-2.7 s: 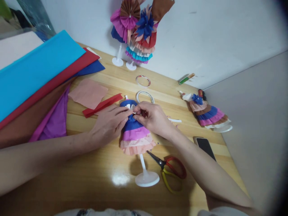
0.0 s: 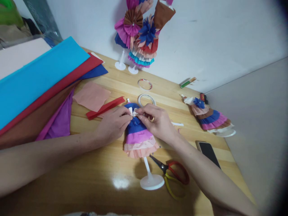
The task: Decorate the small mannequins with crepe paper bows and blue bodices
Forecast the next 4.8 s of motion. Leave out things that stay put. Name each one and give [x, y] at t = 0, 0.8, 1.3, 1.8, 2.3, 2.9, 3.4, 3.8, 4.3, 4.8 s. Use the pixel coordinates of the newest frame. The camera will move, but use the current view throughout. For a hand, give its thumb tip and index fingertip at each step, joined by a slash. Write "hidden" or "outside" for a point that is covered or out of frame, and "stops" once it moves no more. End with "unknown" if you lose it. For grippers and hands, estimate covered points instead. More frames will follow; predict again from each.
small mannequin with blue bodice, pleated bow and pink tiered skirt: [139, 136] [140, 135] [139, 135] [140, 135] [140, 134] [140, 134] [139, 134] [139, 134] [146, 114] [148, 99]
left hand: [130, 119]/[131, 124] [129, 119]/[131, 125] [130, 119]/[130, 124] [130, 119]/[134, 120] [128, 120]/[133, 119] [127, 120]/[132, 120] [127, 118]/[132, 117] [127, 117]/[132, 118] [129, 94]/[129, 95] [158, 91]/[159, 73]
right hand: [139, 115]/[135, 115] [140, 117]/[134, 119] [139, 117]/[134, 119] [140, 117]/[137, 118] [141, 116]/[134, 117] [146, 122]/[138, 118] [151, 140]/[154, 150] [144, 160]/[155, 170] [141, 141]/[149, 152] [133, 118]/[138, 129]

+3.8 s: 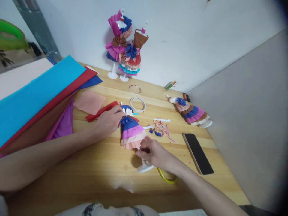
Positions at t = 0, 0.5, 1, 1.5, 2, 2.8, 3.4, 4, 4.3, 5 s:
small mannequin with blue bodice, pleated bow and pink tiered skirt: [133, 130] [136, 112] [135, 100] [137, 100] [141, 101] [142, 100] [142, 100] [141, 98] stops
left hand: [121, 116]/[126, 118] [121, 97]/[121, 98] [136, 93]/[139, 81] [143, 100]/[144, 86] [141, 102]/[142, 94] [141, 103]/[143, 95] [143, 106]/[140, 97] [143, 103]/[139, 96] [141, 102]/[137, 97] [138, 105]/[133, 99]
right hand: [138, 152]/[148, 157] [134, 135]/[141, 143] [127, 118]/[131, 126] [125, 115]/[125, 118] [135, 124]/[137, 128] [149, 106]/[151, 108] [148, 99]/[154, 105] [147, 105]/[142, 100] [146, 106]/[142, 99] [142, 103]/[140, 99]

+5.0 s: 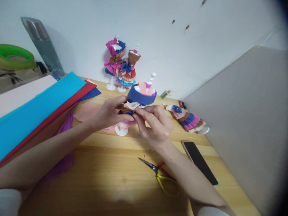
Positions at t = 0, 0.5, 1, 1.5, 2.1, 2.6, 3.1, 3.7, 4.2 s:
left hand: [133, 116]/[129, 110] [129, 115]/[128, 110] [129, 114]/[127, 111] [133, 110]/[133, 109] [134, 110]/[132, 109] [135, 110]/[133, 108] [133, 111]/[131, 110] [133, 113]/[136, 97] [136, 117]/[137, 101]
right hand: [136, 114]/[134, 111] [136, 112]/[135, 113] [138, 111]/[135, 113] [137, 114]/[135, 110] [140, 112]/[136, 113] [143, 112]/[146, 113] [141, 112]/[138, 116] [150, 108]/[154, 110] [145, 116]/[143, 97]

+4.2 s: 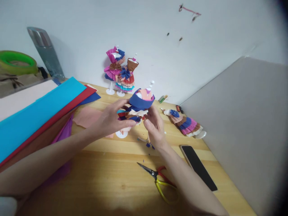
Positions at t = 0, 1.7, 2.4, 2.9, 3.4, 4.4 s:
small mannequin with blue bodice, pleated bow and pink tiered skirt: [136, 112] hidden [121, 112] [124, 113] [129, 115] [124, 118]
left hand: [135, 121]/[136, 106] [99, 76]/[111, 92] [100, 79]/[110, 96] [98, 77]/[110, 94] [98, 76]/[110, 94] [101, 77]/[110, 95]

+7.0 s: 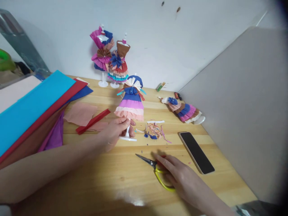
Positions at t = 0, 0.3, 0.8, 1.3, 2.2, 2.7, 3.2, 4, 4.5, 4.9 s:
small mannequin with blue bodice, pleated bow and pink tiered skirt: [130, 104] [122, 109] [120, 113] [121, 114] [122, 113] [123, 115] [124, 117] [125, 117] [125, 118] [127, 119]
scissors with red and yellow handles: [158, 167] [169, 171] [150, 127] [152, 134] [153, 135] [153, 132] [152, 136] stops
left hand: [135, 120]/[133, 125] [126, 125]/[124, 132] [118, 130]/[119, 138] [118, 131]/[119, 137] [118, 131]/[119, 137] [118, 132]/[120, 140] [119, 135]/[118, 147] [120, 136]/[123, 143] [119, 136]/[122, 143] [120, 137]/[122, 146]
right hand: [168, 173]/[152, 155] [171, 179]/[159, 159] [160, 135]/[139, 125] [154, 146]/[143, 133] [150, 144]/[143, 136] [150, 141]/[143, 134] [152, 147]/[142, 137] [148, 148]/[139, 137] [151, 149]/[141, 137] [149, 149]/[138, 138]

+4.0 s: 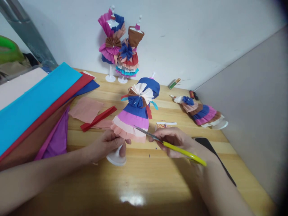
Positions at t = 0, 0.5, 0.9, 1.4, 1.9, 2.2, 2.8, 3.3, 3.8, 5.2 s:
small mannequin with blue bodice, pleated bow and pink tiered skirt: [133, 117] [134, 117] [135, 119] [136, 119] [136, 119] [137, 118] [136, 118] [136, 119] [137, 119] [139, 122]
scissors with red and yellow handles: [164, 144] [166, 144] [165, 145] [164, 145] [163, 146] [163, 146] [165, 147] [167, 149] stops
left hand: [128, 138]/[129, 145] [127, 139]/[128, 145] [128, 141]/[128, 149] [128, 141]/[128, 147] [129, 142]/[124, 152] [129, 142]/[127, 148] [128, 143]/[125, 150] [128, 144]/[123, 158] [129, 143]/[129, 150] [132, 148]/[125, 161]
right hand: [160, 155]/[149, 141] [163, 157]/[151, 141] [161, 158]/[148, 142] [160, 158]/[148, 144] [161, 160]/[149, 147] [161, 161]/[149, 147] [162, 161]/[152, 148] [167, 166]/[156, 150] [166, 165]/[154, 150] [162, 167]/[149, 150]

